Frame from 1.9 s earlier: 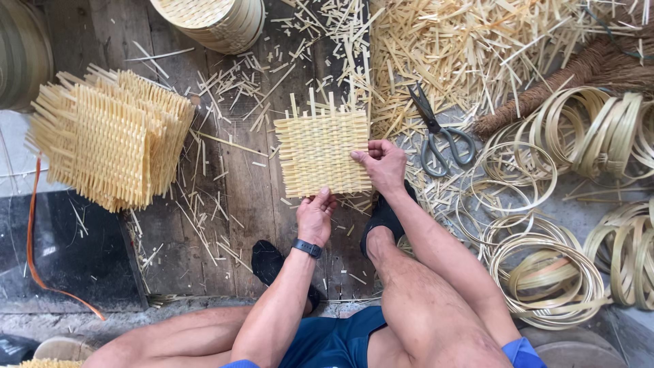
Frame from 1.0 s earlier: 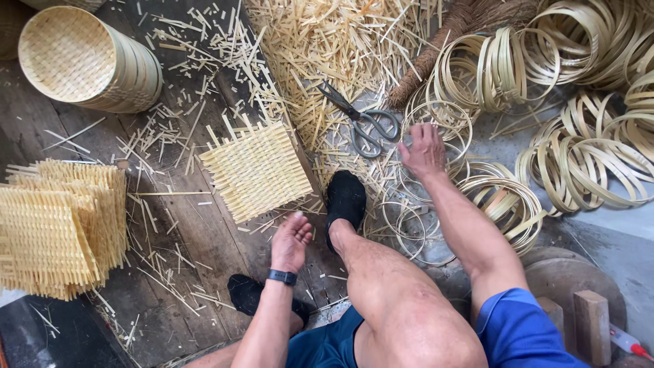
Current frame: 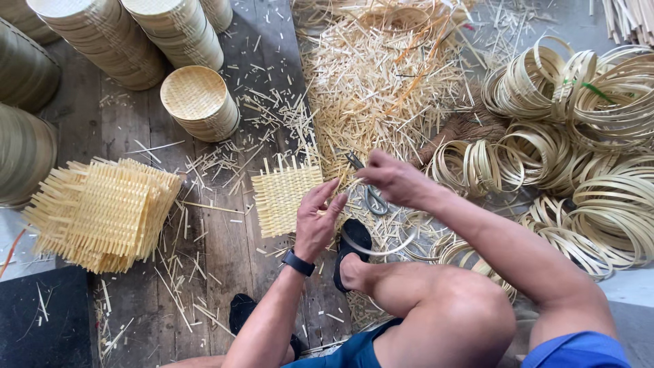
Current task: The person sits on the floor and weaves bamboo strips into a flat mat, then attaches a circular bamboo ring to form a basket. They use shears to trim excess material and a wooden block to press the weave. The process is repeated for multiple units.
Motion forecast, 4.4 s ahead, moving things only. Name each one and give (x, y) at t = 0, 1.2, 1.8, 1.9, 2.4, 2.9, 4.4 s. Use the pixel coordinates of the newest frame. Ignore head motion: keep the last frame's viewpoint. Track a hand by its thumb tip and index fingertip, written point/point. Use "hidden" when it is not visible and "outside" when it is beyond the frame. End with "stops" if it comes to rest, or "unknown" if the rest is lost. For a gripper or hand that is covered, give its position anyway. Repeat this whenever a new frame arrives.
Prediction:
thin bamboo ring: (378, 218) (275, 205) (271, 219) (272, 217) (281, 195) (288, 194) (289, 194)
left hand: (341, 200)/(336, 184) (244, 185)/(256, 191) (254, 185)/(252, 198) (254, 185)/(253, 201) (261, 195)/(259, 197) (267, 202)/(265, 201) (273, 206)/(266, 204)
right hand: (372, 180)/(357, 177) (327, 158)/(319, 174) (310, 175)/(328, 192) (311, 172)/(320, 192) (317, 188)/(322, 186) (321, 189)/(325, 186) (324, 186)/(329, 187)

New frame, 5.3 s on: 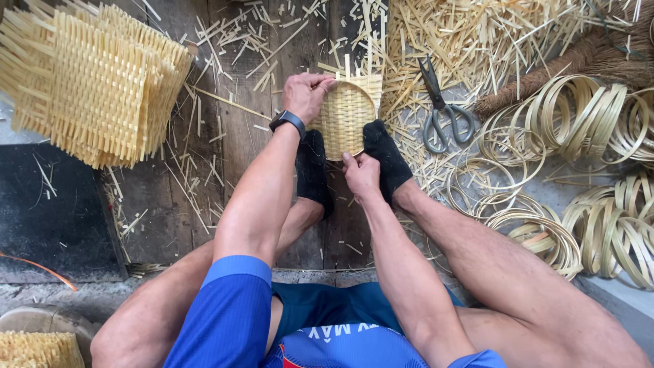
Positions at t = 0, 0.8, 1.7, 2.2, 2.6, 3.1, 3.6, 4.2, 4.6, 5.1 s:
woven bamboo mat (basket base): (345, 118) (333, 119) (330, 131) hidden hidden hidden hidden hidden hidden hidden
thin bamboo ring: (342, 120) (333, 125) (331, 132) (333, 123) (333, 123) (333, 123) (333, 123) (341, 127) (342, 132) (342, 135)
large metal shears: (441, 109) (441, 109) (441, 109) (441, 109) (441, 109) (441, 109) (441, 109) (412, 146) (399, 132) (401, 125)
round wooden press with block handle: hidden hidden hidden (339, 138) (323, 145) (324, 115) (337, 123) (345, 124) (347, 128) (347, 131)
left hand: (333, 83)/(330, 78) (325, 83)/(322, 88) (297, 116)/(300, 117) (266, 132)/(262, 128) (264, 144)/(260, 139) (259, 137)/(257, 132) (343, 137)/(307, 120) (353, 150)/(329, 108) (352, 154)/(335, 110) (338, 160)/(344, 113)
right hand: (344, 154)/(344, 163) (340, 78)/(342, 85) (302, 95)/(321, 94) (340, 163)/(341, 160) (386, 119)/(395, 99) (314, 142)/(313, 100) (388, 104)/(399, 94) (407, 154)/(426, 149) (412, 136)/(419, 130) (415, 126)/(423, 121)

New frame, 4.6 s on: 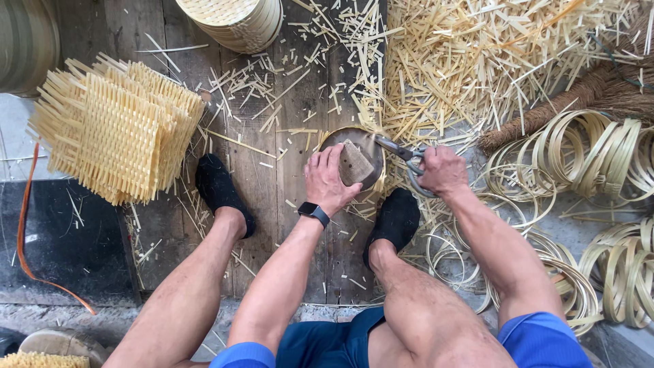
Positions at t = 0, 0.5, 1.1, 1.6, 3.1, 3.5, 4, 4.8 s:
thin bamboo ring: (352, 159) (351, 163) (342, 160) (344, 164) (339, 159) (342, 163) (343, 167) (353, 176)
large metal shears: (411, 158) (412, 153) (402, 153) (395, 149) (386, 146) (390, 148) (398, 148) (455, 122)
round wooden press with block handle: (353, 160) (352, 164) (344, 160) (347, 164) (341, 159) (344, 163) (346, 167) (356, 177)
left hand: (358, 185)/(341, 144) (344, 191)/(349, 147) (351, 182)/(335, 143) (340, 184)/(346, 147) (353, 180)/(328, 141) (344, 185)/(344, 141) (340, 187)/(357, 154) (351, 146)/(349, 141)
right hand: (423, 164)/(431, 157) (426, 154)/(435, 149) (404, 165)/(427, 149) (403, 162)/(423, 147) (396, 162)/(411, 145) (397, 164)/(417, 151) (402, 165)/(423, 148) (380, 159)/(382, 159)

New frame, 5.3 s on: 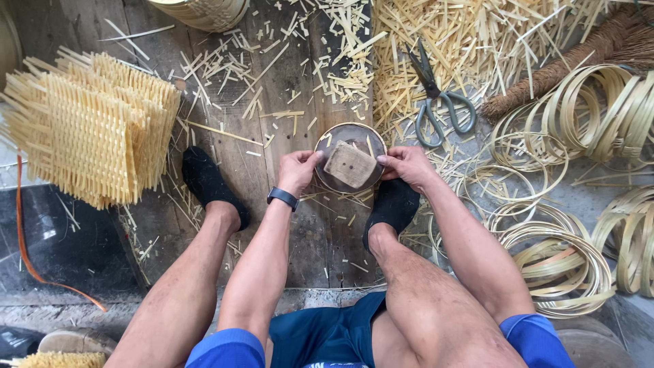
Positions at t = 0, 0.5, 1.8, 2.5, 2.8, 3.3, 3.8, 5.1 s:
woven bamboo mat (basket base): hidden hidden hidden (314, 127) (317, 110) outside outside outside
thin bamboo ring: (350, 158) (346, 152) (347, 121) (315, 132) (318, 111) outside outside outside
round wooden press with block handle: (350, 160) (344, 150) (366, 127) (438, 130) (437, 129) (438, 129) (436, 127) (422, 147)
stack of round bamboo baskets: (201, 12) (201, 12) (201, 12) (201, 12) (201, 12) (201, 12) (201, 12) outside
left hand: (321, 154)/(316, 155) (316, 151)/(320, 158) (340, 121)/(342, 115) (355, 152)/(336, 134) (334, 151)/(333, 142) (234, 21)/(246, 15) outside outside
right hand: (380, 158)/(379, 159) (380, 156)/(379, 159) (352, 145)/(377, 128) (420, 145)/(460, 115) (419, 142)/(459, 115) (422, 143)/(462, 114) (420, 143)/(459, 112) outside

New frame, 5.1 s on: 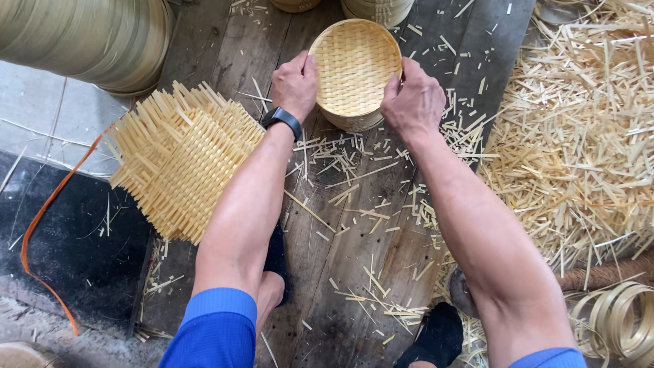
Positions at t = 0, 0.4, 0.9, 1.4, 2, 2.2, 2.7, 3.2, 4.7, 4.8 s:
woven bamboo mat (basket base): (355, 66) (353, 71) (361, 92) (361, 92) (346, 94) stops
thin bamboo ring: (355, 67) (353, 72) (361, 92) (361, 92) (346, 95) stops
stack of round bamboo baskets: (355, 80) (353, 84) (360, 105) (360, 105) (347, 103) (351, 104) (350, 107) stops
left hand: (312, 53)/(313, 52) (316, 55)/(300, 47) (250, 195)/(236, 167) (285, 119)/(273, 146) (305, 98)/(321, 109) (306, 96)/(323, 109) (305, 93)/(319, 107) (307, 93)/(313, 107) (310, 125)/(341, 146) (310, 130)/(340, 149)
right hand: (397, 77)/(401, 65) (401, 77)/(413, 61) (514, 349)/(523, 331) (463, 211)/(478, 229) (395, 100)/(382, 126) (397, 99)/(384, 126) (396, 103)/(379, 125) (397, 108)/(379, 126) (356, 158)/(350, 163) (359, 159)/(352, 162)

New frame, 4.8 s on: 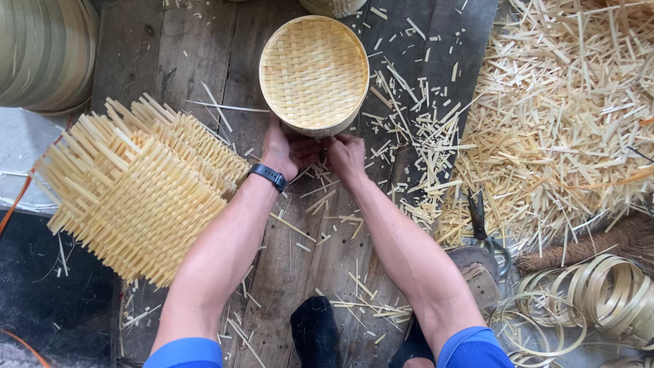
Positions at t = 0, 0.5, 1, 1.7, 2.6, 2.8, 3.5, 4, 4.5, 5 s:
woven bamboo mat (basket base): (314, 72) (312, 70) (312, 143) stops
thin bamboo ring: (314, 72) (312, 70) (312, 143) stops
round wooden press with block handle: (474, 275) (474, 275) (474, 275) (474, 275) (474, 275) (474, 275) (465, 283) (378, 263) (372, 264) (372, 264)
stack of round bamboo baskets: (314, 80) (314, 76) (305, 103) stops
woven bamboo mat: (133, 199) (133, 199) (133, 199) (133, 199) (133, 199) (133, 199) (133, 199) (133, 199) (110, 183) (77, 172)
left hand: (269, 109)/(307, 126) (276, 115)/(310, 123) (294, 218)/(297, 220) outside outside outside (372, 363)/(350, 339) (349, 269)/(335, 258) (181, 260)/(113, 220) (21, 264)/(21, 243)
right hand: (331, 138)/(323, 142) (401, 169)/(399, 165) (354, 238)/(355, 202) outside outside outside (523, 340)/(480, 278) (399, 281)/(400, 278) (412, 285)/(401, 278) (417, 283)/(405, 275)

